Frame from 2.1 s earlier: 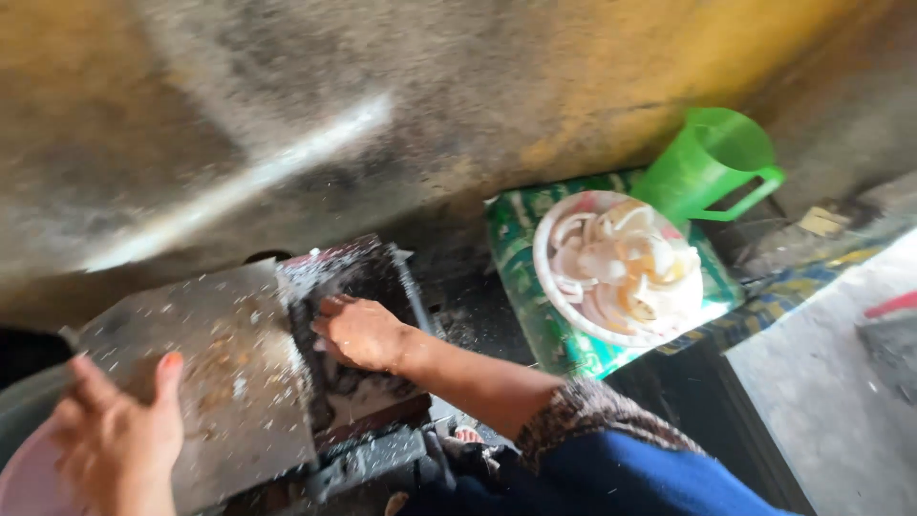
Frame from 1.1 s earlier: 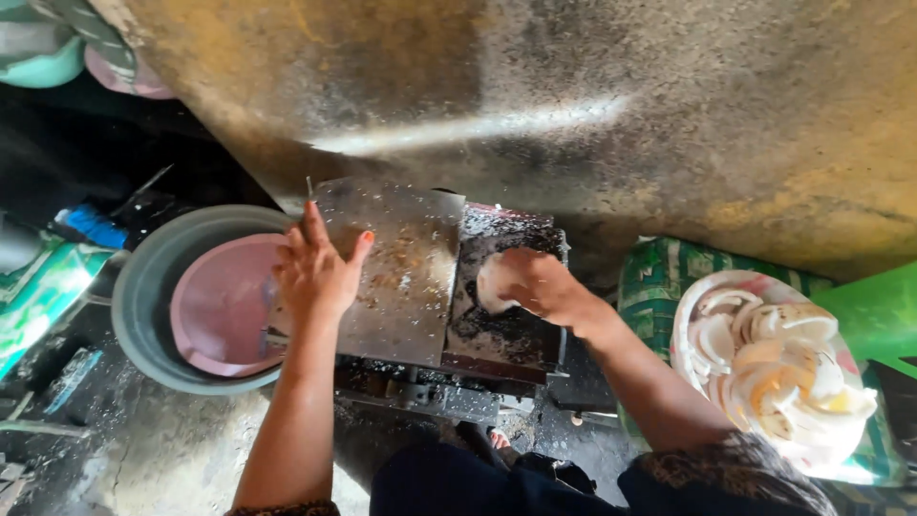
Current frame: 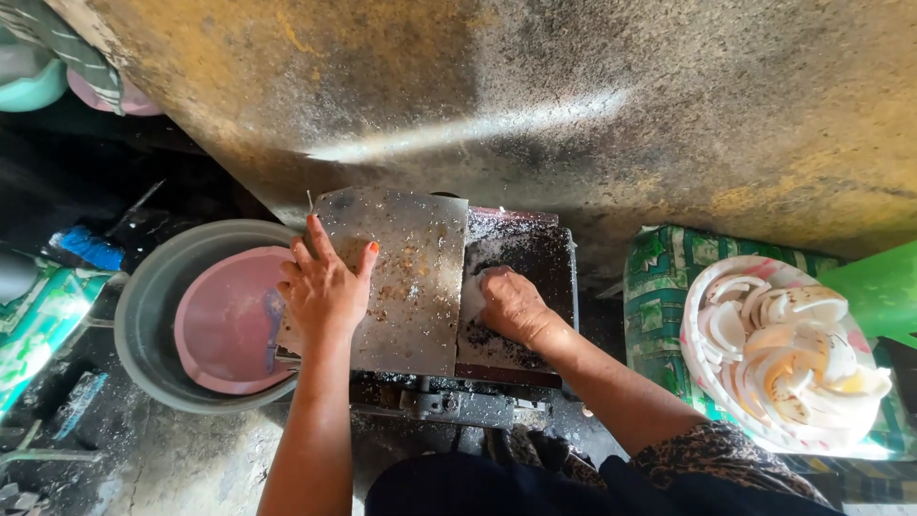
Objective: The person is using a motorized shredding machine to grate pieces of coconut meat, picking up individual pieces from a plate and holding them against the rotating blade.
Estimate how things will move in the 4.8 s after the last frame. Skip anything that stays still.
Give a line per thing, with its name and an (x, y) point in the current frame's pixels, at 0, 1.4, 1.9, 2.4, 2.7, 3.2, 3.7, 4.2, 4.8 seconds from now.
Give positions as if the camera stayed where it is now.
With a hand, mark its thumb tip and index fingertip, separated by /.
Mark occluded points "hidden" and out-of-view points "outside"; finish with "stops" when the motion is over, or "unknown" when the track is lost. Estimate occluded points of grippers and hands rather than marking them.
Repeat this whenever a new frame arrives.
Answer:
large curved coconut piece: (805, 307) (805, 307) (805, 307) (797, 312) (799, 286) (481, 295) stops
left hand: (371, 243)/(310, 223) (373, 241)/(312, 221) (369, 246)/(304, 218) (352, 252)/(301, 222) (373, 244)/(305, 223) stops
right hand: (484, 314)/(491, 298) (475, 302)/(478, 297) (480, 284)/(484, 277) (803, 293)/(815, 303) (836, 315)/(858, 284) (495, 288)/(488, 250) (479, 307)/(484, 264) (477, 315)/(486, 267) (484, 297)/(480, 273)

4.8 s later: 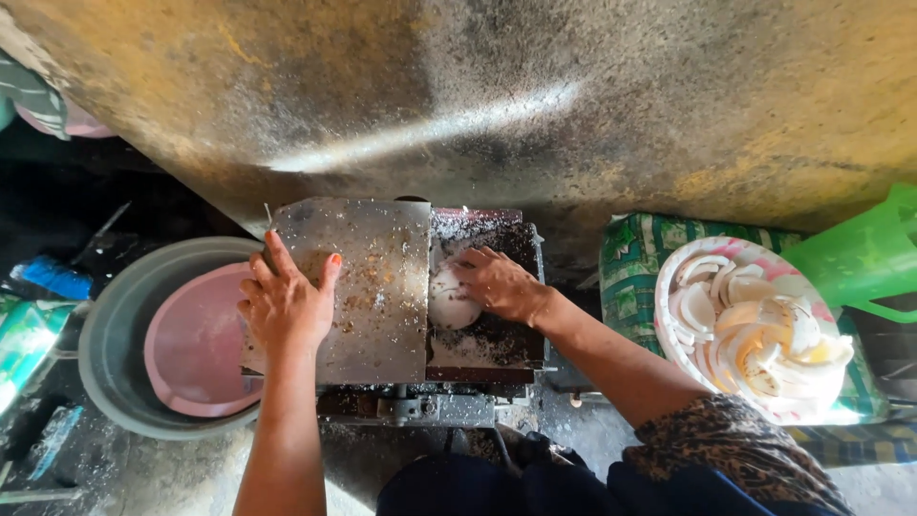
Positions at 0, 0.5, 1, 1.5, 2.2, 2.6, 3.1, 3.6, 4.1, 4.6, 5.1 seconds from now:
large curved coconut piece: (454, 294) (449, 299) (451, 311) (456, 314) (445, 302) (442, 304) (449, 301) (445, 302) (447, 305) hidden hidden
right hand: (452, 295)/(448, 272) (456, 314)/(449, 273) (431, 328)/(450, 277) (450, 326)/(444, 267) (456, 303)/(456, 285) (444, 306)/(446, 292) (477, 285)/(474, 291) (446, 306)/(447, 297) (461, 299)/(469, 302) (453, 324)/(457, 307) (465, 273)/(470, 275)

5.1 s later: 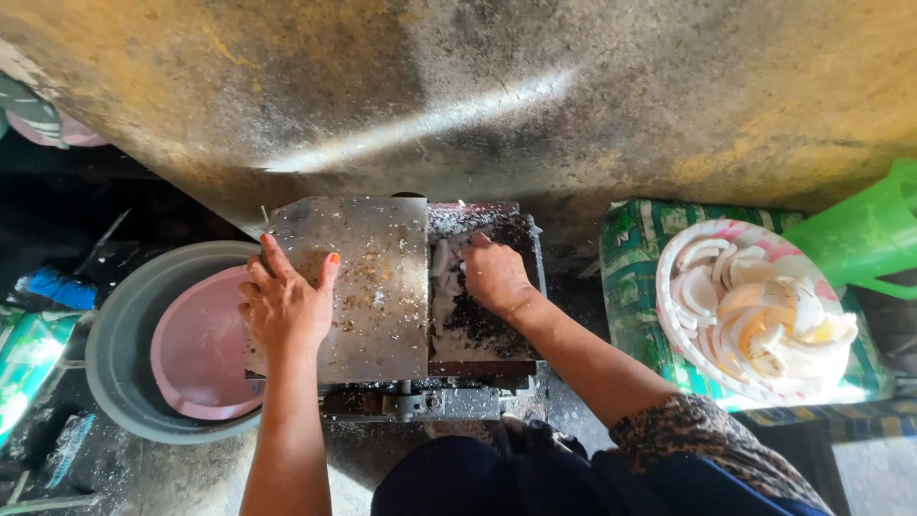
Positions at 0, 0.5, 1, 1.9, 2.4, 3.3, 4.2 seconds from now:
rounded coconut piece: (696, 292) (699, 283) (611, 234) (453, 255) (451, 256) (453, 265) hidden
right hand: (465, 266)/(470, 268) (695, 284)/(715, 253) (625, 254)/(632, 208) (461, 260)/(455, 256) (459, 258)/(449, 250) (436, 271)/(457, 277) (454, 284)/(453, 285)

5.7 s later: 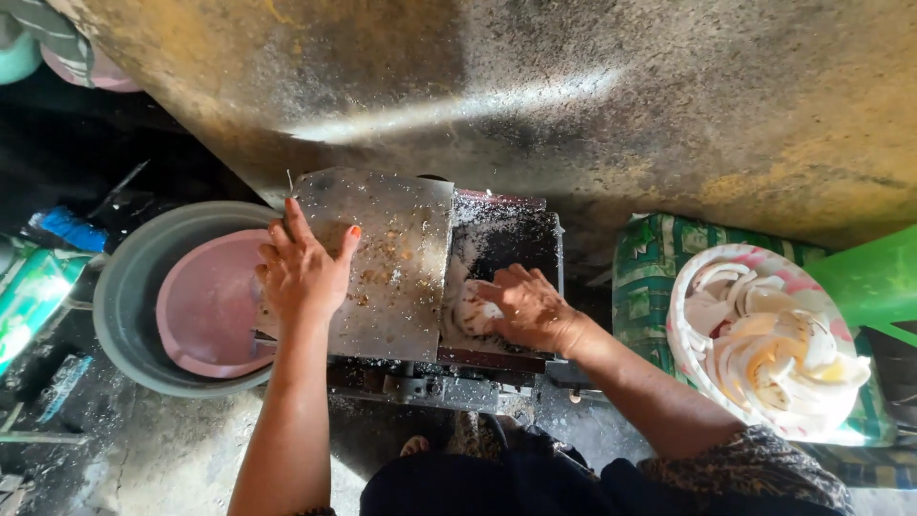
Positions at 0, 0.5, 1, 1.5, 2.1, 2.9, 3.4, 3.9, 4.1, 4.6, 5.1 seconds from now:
white coconut slice: (477, 308) (466, 299) (472, 319) (497, 282) (466, 259) (470, 260) hidden hidden hidden hidden hidden
right hand: (492, 328)/(479, 300) (480, 315)/(461, 295) (488, 324)/(474, 302) (497, 287)/(486, 263) (471, 267)/(472, 259) (474, 272)/(483, 267) (463, 288)/(477, 270) (484, 270)/(494, 258) (481, 274)/(491, 266) (462, 268)/(468, 273) (723, 303)/(716, 285)

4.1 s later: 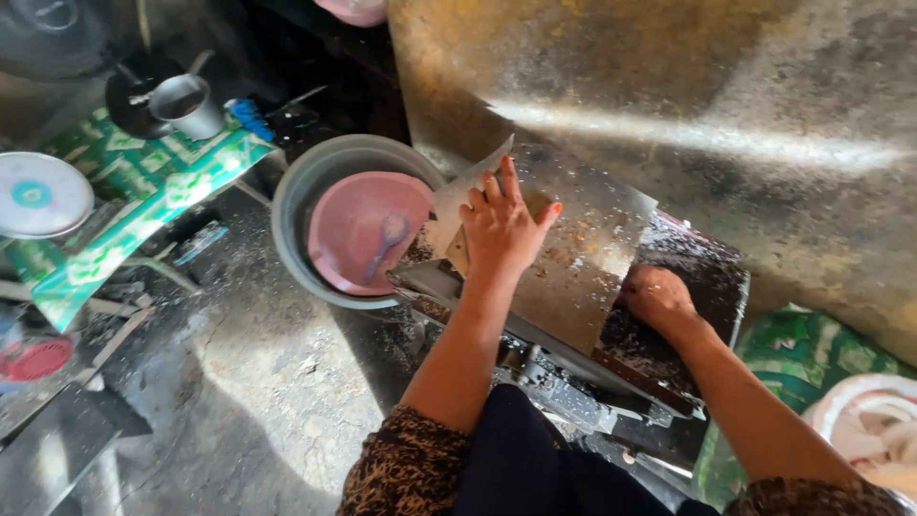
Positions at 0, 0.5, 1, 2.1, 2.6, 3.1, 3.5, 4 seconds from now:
white coconut wedge: hidden hidden (858, 439) (634, 279) (619, 279) hidden hidden hidden
right hand: (614, 294)/(625, 292) (606, 282)/(610, 288) (866, 431)/(862, 409) (642, 294)/(641, 281) (617, 305)/(618, 287) (621, 289)/(626, 282) (595, 303)/(605, 299) (598, 287)/(602, 295)

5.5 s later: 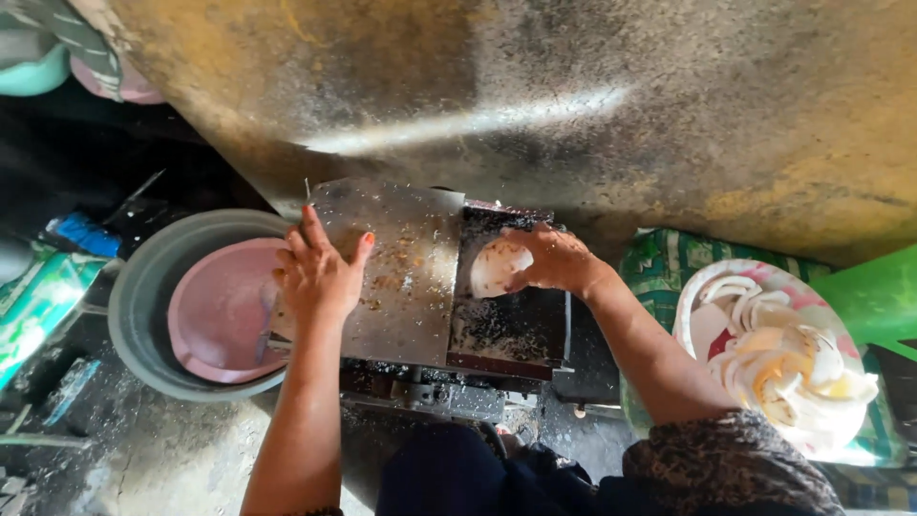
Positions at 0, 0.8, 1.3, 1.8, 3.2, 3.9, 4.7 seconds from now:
broad white coconut piece: (497, 268) (480, 271) (476, 266) (478, 274) (473, 318) (469, 300) (470, 286)
right hand: (502, 290)/(503, 239) (511, 271)/(489, 237) (491, 256)/(490, 245) (482, 287)/(475, 256) (483, 332)/(493, 311) (487, 297)/(490, 294) (472, 313)/(477, 284)

